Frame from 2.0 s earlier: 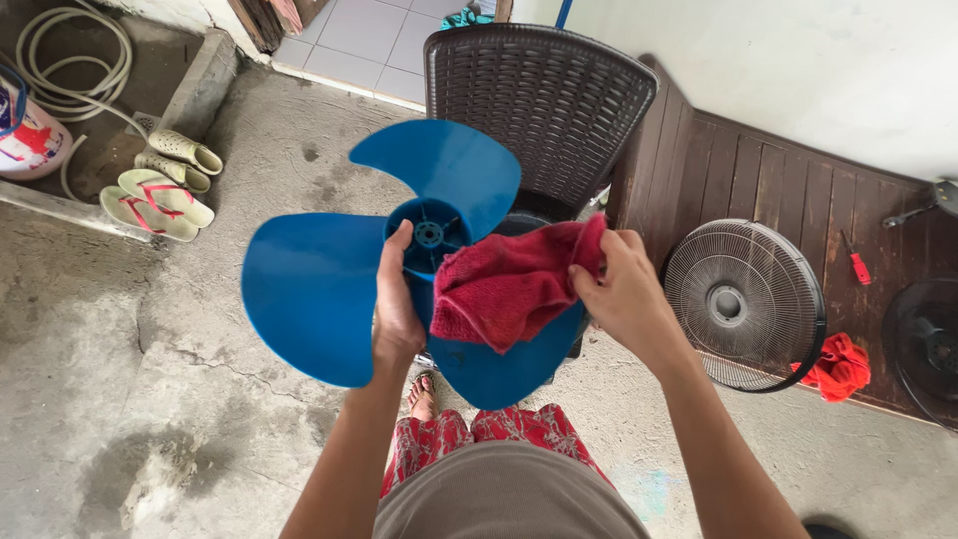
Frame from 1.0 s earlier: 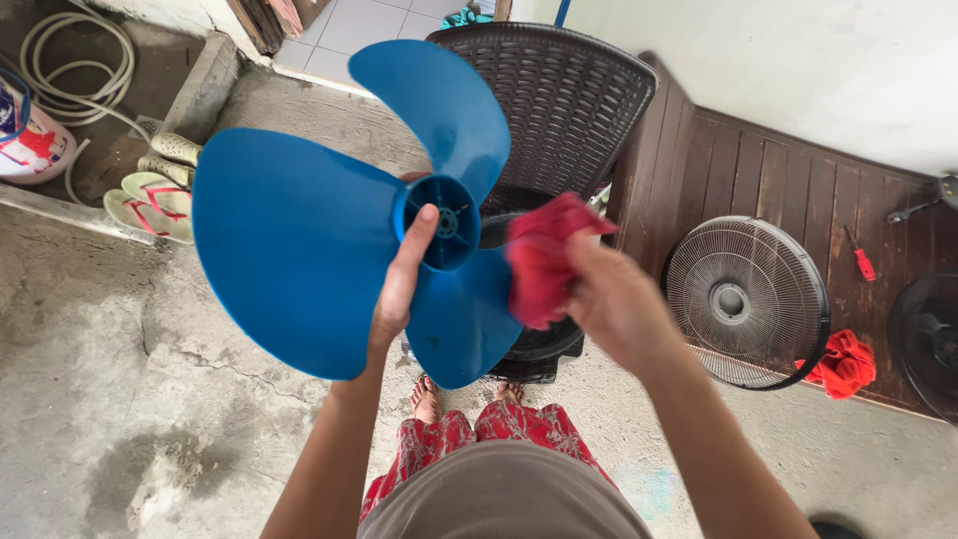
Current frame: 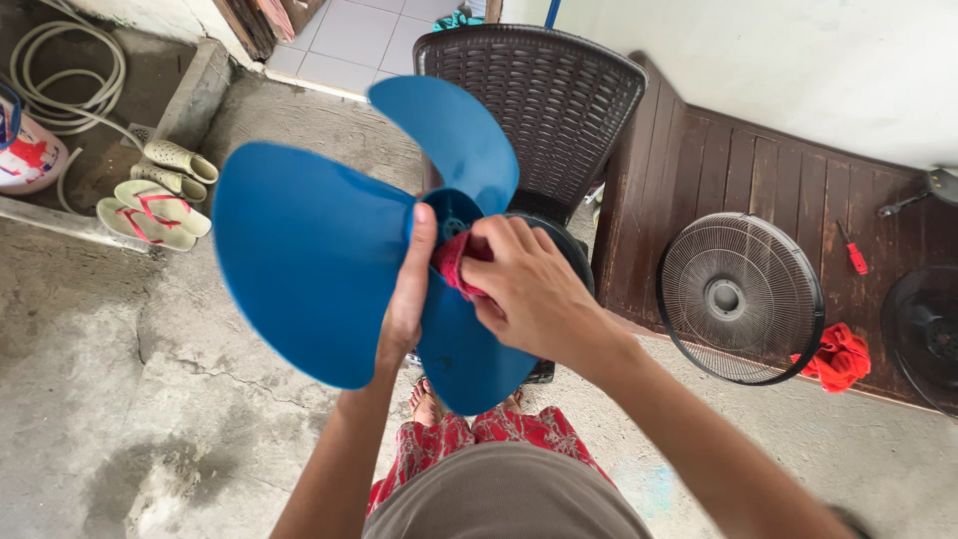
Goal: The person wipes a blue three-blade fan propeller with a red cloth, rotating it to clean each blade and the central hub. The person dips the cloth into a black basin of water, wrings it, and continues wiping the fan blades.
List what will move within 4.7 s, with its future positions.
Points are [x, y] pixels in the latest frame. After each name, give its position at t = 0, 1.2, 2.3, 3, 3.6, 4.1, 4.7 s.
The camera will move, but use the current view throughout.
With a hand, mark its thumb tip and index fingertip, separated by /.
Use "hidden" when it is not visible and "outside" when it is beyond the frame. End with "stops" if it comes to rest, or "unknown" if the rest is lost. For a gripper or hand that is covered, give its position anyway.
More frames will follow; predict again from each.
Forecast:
blue three-blade fan propeller: [445, 228] [442, 221] [437, 238] [430, 234] [426, 243] [468, 227] [440, 246]
dark red cloth: [460, 260] [503, 254] [481, 269] [459, 262] [595, 279] [505, 266] [486, 270]
left hand: [417, 210]/[430, 241] [391, 246]/[388, 207] [377, 224]/[386, 226] [407, 241]/[385, 193] [304, 275]/[396, 191] [483, 261]/[452, 198] [390, 249]/[398, 204]
right hand: [473, 296]/[475, 285] [450, 286]/[443, 270] [499, 311]/[477, 274] [461, 288]/[447, 272] [596, 255]/[585, 201] [494, 301]/[484, 274] [485, 307]/[474, 276]

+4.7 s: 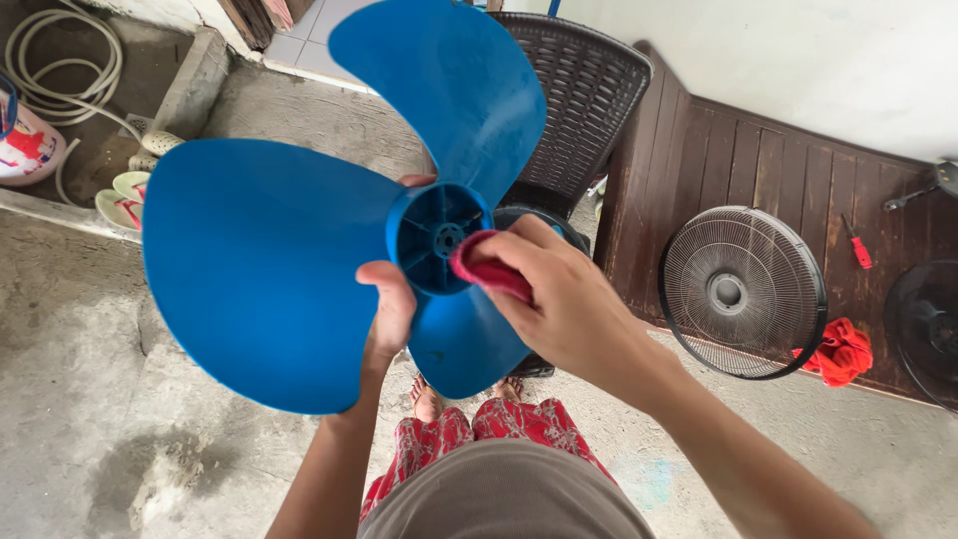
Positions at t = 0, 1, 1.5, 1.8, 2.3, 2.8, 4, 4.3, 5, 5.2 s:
blue three-blade fan propeller: [442, 238] [460, 247] [467, 250] [475, 252] [460, 248] [471, 227] [418, 243] [419, 235] [466, 248] [473, 241]
dark red cloth: [488, 264] [473, 276] [478, 251] [480, 246] [469, 229] [493, 256] [547, 256] [668, 197] [470, 250] [482, 245]
left hand: [391, 242]/[398, 196] [409, 238]/[426, 238] [376, 255]/[471, 208] [414, 250]/[481, 217] [357, 230]/[460, 211] [382, 234]/[456, 243] [328, 245]/[424, 214] [322, 242]/[376, 219] [419, 228]/[483, 229] [442, 216]/[478, 230]
right hand: [487, 301]/[476, 269] [461, 312]/[451, 287] [469, 294]/[457, 259] [467, 287]/[453, 255] [463, 255]/[450, 233] [467, 296]/[448, 263] [582, 246]/[585, 242] [681, 213]/[635, 160] [464, 261]/[454, 247] [461, 262]/[461, 244]

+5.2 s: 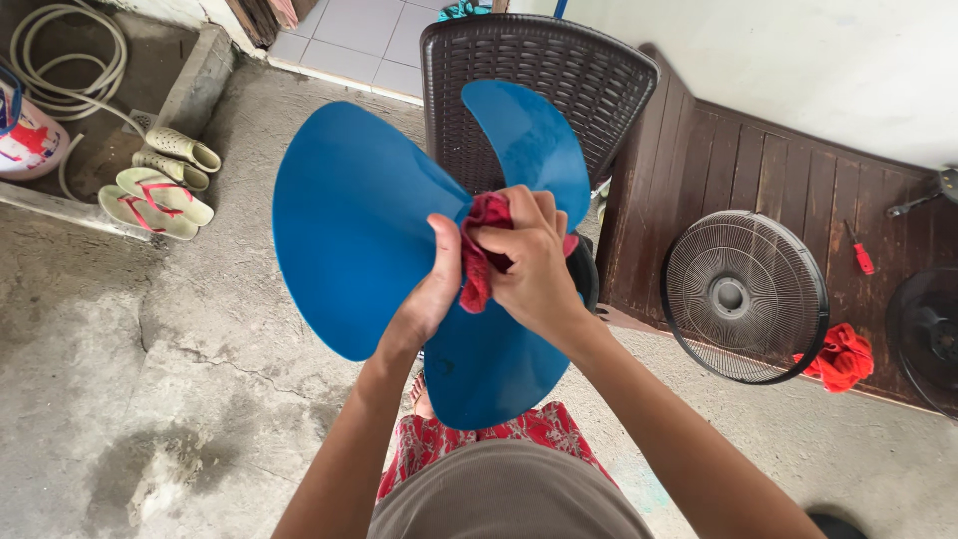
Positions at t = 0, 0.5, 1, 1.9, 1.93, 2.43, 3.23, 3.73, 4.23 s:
blue three-blade fan propeller: [476, 240] [483, 245] [482, 246] [494, 234] [496, 234] [427, 236] [422, 232] [446, 232] [443, 228]
dark red cloth: [485, 244] [551, 240] [497, 244] [518, 250] [519, 250] [541, 234] [483, 313] [478, 331] [571, 290]
left hand: [445, 214]/[481, 229] [400, 214]/[476, 213] [452, 229]/[459, 215] [510, 264]/[488, 228] [485, 256]/[471, 225] [377, 274]/[376, 240] [349, 249]/[388, 249] [380, 224]/[402, 243] [375, 225]/[385, 214]
right hand: [464, 260]/[464, 242] [557, 202]/[538, 195] [503, 260]/[496, 222] [495, 248]/[492, 225] [500, 244]/[495, 223] [578, 216]/[537, 197] [595, 241]/[574, 235] [513, 279]/[525, 270] [586, 236]/[554, 244]

